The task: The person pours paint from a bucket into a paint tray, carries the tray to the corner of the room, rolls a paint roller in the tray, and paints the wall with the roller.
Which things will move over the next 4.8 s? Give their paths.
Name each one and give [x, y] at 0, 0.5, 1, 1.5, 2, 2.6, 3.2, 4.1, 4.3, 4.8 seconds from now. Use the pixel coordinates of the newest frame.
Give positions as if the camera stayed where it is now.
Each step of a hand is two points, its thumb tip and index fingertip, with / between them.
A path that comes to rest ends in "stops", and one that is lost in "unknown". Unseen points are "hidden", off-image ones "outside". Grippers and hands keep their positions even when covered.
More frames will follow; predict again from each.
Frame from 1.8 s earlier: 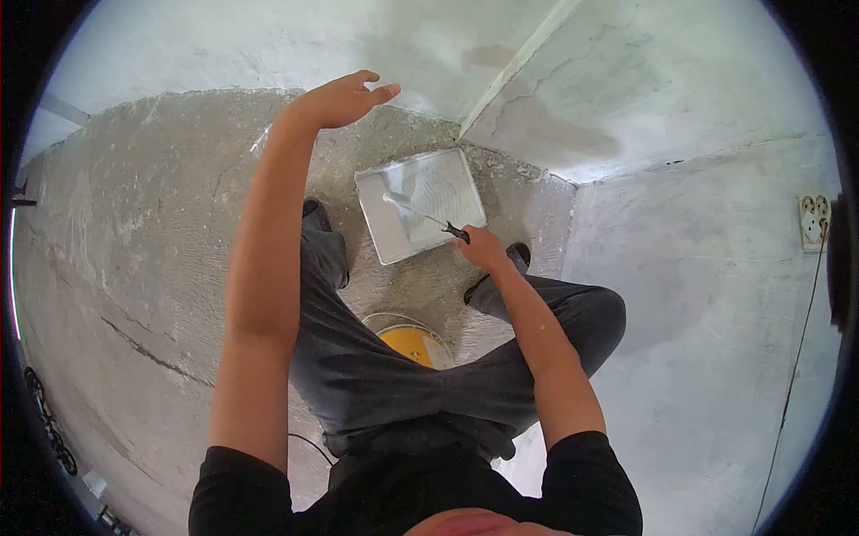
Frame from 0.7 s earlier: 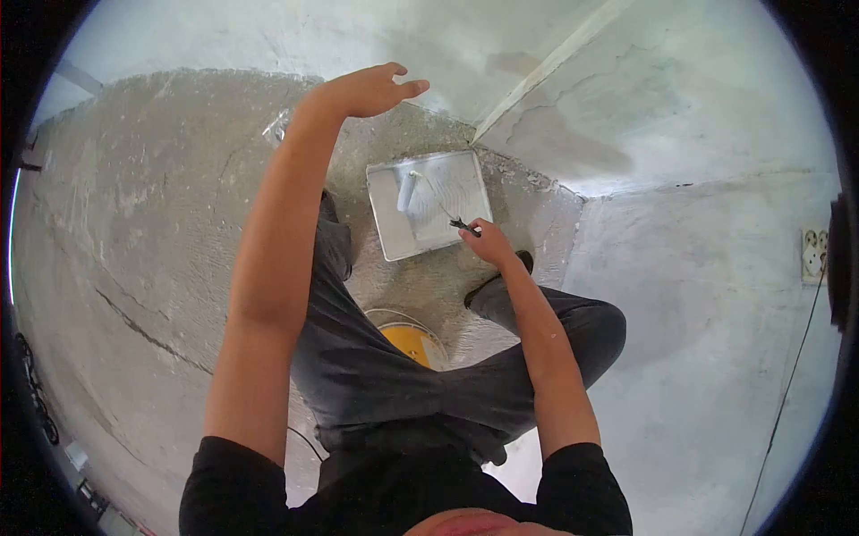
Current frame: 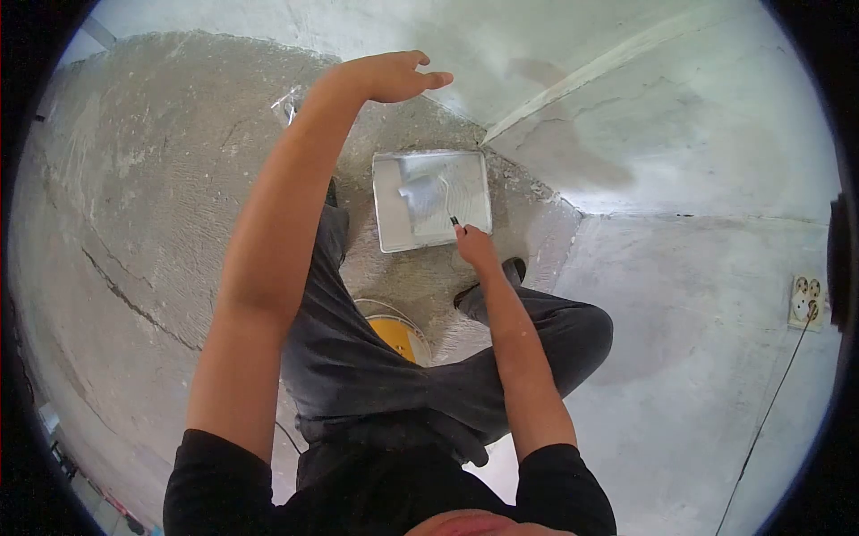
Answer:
small paint roller with black handle: [442, 194] [446, 200] [447, 206] [456, 210] [551, 204] [644, 175] [712, 166] [670, 166] [710, 153] [617, 178]
left hand: [449, 81]/[418, 58] [447, 75]/[418, 55] [467, 86]/[436, 64] [473, 99]/[448, 77] [542, 119]/[511, 90] unknown
right hand: [455, 227]/[463, 237] [464, 232]/[473, 241] [461, 242]/[470, 249] [473, 243]/[478, 251] [534, 252]/[534, 255] [605, 212]/[601, 208] [673, 198]/[667, 191] [631, 201]/[628, 197] [670, 181]/[664, 173] [583, 212]/[585, 209]

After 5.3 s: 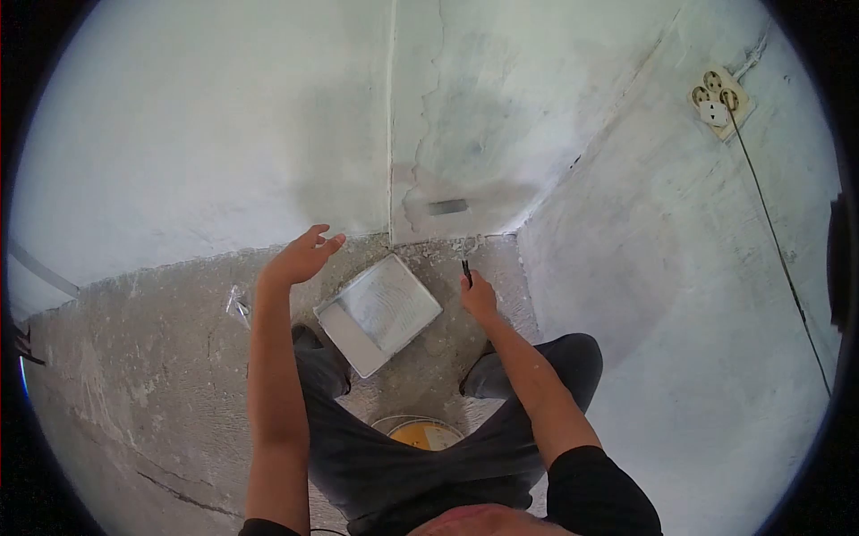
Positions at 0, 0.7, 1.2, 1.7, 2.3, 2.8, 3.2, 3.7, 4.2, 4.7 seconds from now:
small paint roller with black handle: [464, 237] [463, 220] [472, 191] [513, 144] [490, 208] [504, 177] [539, 132] [495, 198] [549, 127] [512, 102]
left hand: [343, 239]/[324, 229] [330, 234]/[313, 226] [338, 237]/[319, 229] [344, 233]/[327, 225] [351, 239]/[331, 228] [348, 237]/[328, 227] [338, 242]/[318, 230] [351, 239]/[330, 228] [333, 244]/[314, 235] [324, 252]/[305, 241]
right hand: [463, 277]/[469, 276] [467, 253]/[467, 257] [466, 243]/[467, 239] [502, 211]/[504, 201] [487, 255]/[493, 244] [489, 231]/[493, 224] [524, 187]/[520, 180] [488, 245]/[493, 237] [534, 188]/[529, 178] [501, 169]/[508, 153]

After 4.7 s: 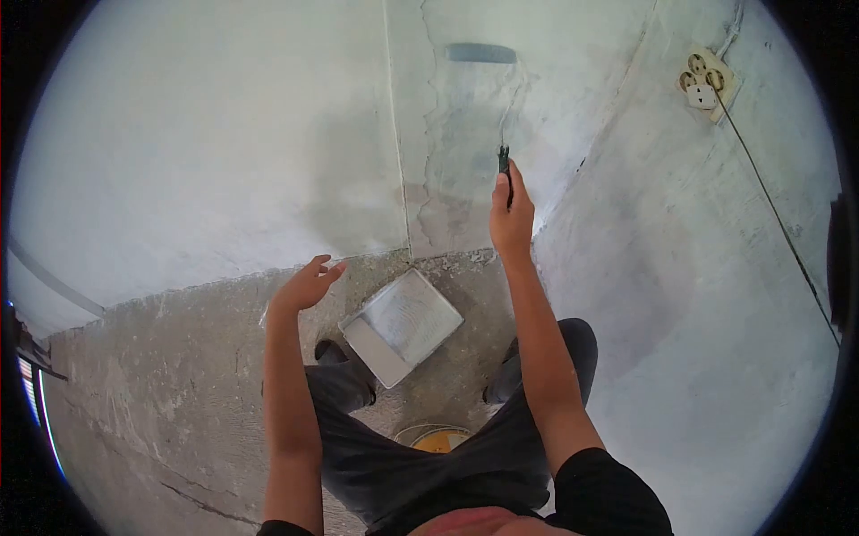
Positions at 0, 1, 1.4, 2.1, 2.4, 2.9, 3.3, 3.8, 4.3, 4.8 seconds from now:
small paint roller with black handle: [505, 114] [487, 154] [492, 224] [465, 184] [467, 233] [467, 247] [450, 264] [454, 240] [471, 253] [457, 252]
right hand: [500, 179]/[507, 162] [483, 211]/[490, 196] [494, 270]/[501, 257] [465, 243]/[468, 231] [470, 277]/[477, 266] [470, 287]/[477, 281] [459, 285]/[465, 284] [460, 275]/[464, 274] [473, 284]/[472, 287] [462, 280]/[464, 286]

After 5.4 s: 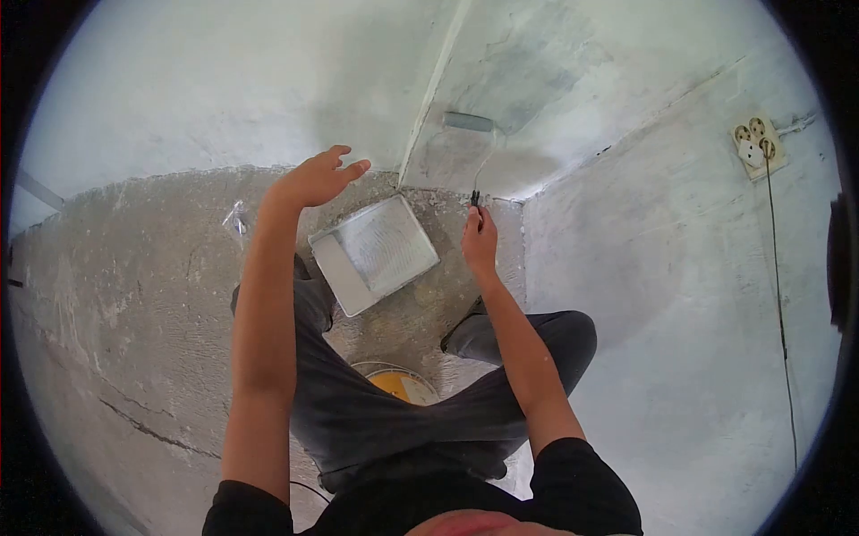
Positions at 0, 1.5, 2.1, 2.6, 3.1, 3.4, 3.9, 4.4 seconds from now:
small paint roller with black handle: [483, 161] [574, 135] [574, 141] [536, 182] [595, 111] [604, 105] [589, 105] [573, 130]
left hand: [366, 165]/[343, 152] [387, 166]/[362, 150] [407, 173]/[381, 156] [415, 181]/[391, 162] [408, 172]/[383, 154] [397, 170]/[370, 155] [391, 175]/[365, 158] [381, 176]/[354, 161]
right hand: [472, 210]/[468, 209] [557, 183]/[547, 177] [555, 185]/[550, 180] [529, 220]/[528, 220] [567, 152]/[563, 146] [579, 145]/[572, 139] [563, 148]/[559, 143] [556, 174]/[553, 167]

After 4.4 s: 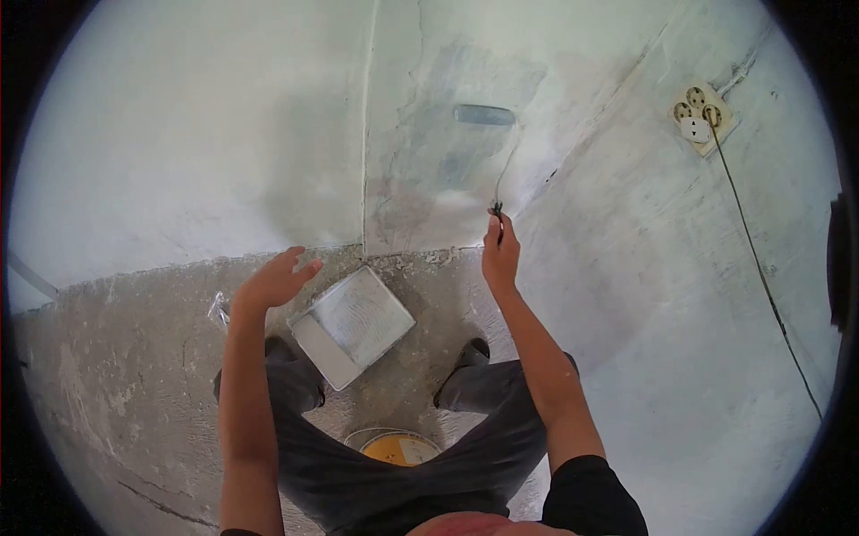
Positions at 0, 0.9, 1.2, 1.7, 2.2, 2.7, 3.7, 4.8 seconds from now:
small paint roller with black handle: [503, 169] [479, 163] [479, 132] [484, 142] [540, 165] [539, 165] [366, 336] [330, 348]
left hand: [321, 265]/[300, 251] [321, 265]/[301, 251] [334, 260]/[311, 241] [298, 205]/[286, 187] [333, 228]/[330, 205] [336, 236]/[324, 196] [315, 230]/[308, 215] unknown
right hand: [495, 219]/[493, 212] [472, 223]/[478, 211] [465, 193]/[472, 179] [475, 201]/[481, 190] [527, 217]/[519, 211] [528, 214]/[521, 214] [403, 338]/[407, 332] [356, 341]/[361, 338]

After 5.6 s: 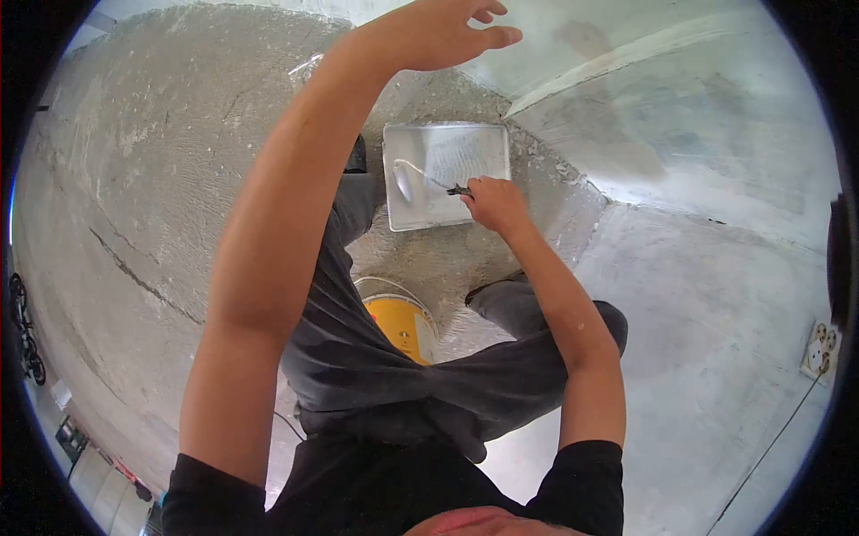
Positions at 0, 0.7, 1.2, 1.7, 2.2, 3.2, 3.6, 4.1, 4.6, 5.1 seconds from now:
small paint roller with black handle: [429, 180] [509, 196] [559, 186] [547, 196] [544, 197] [529, 197] [536, 187] [501, 196] [482, 204] [461, 176]
left hand: [515, 35]/[494, 11] [538, 45]/[516, 16] [526, 35]/[505, 9] [505, 16]/outside [496, 3]/outside [504, 8]/outside [496, 5]/outside [506, 13]/outside [516, 23]/[490, 4] [486, 9]/outside
right hand: [465, 202]/[475, 196] [547, 274]/[558, 259] [585, 290]/[599, 277] [582, 300]/[597, 284] [580, 301]/[596, 285] [566, 289]/[580, 275] [573, 286]/[585, 271] [528, 257]/[535, 252] [503, 235]/[508, 237] [482, 199]/[489, 205]

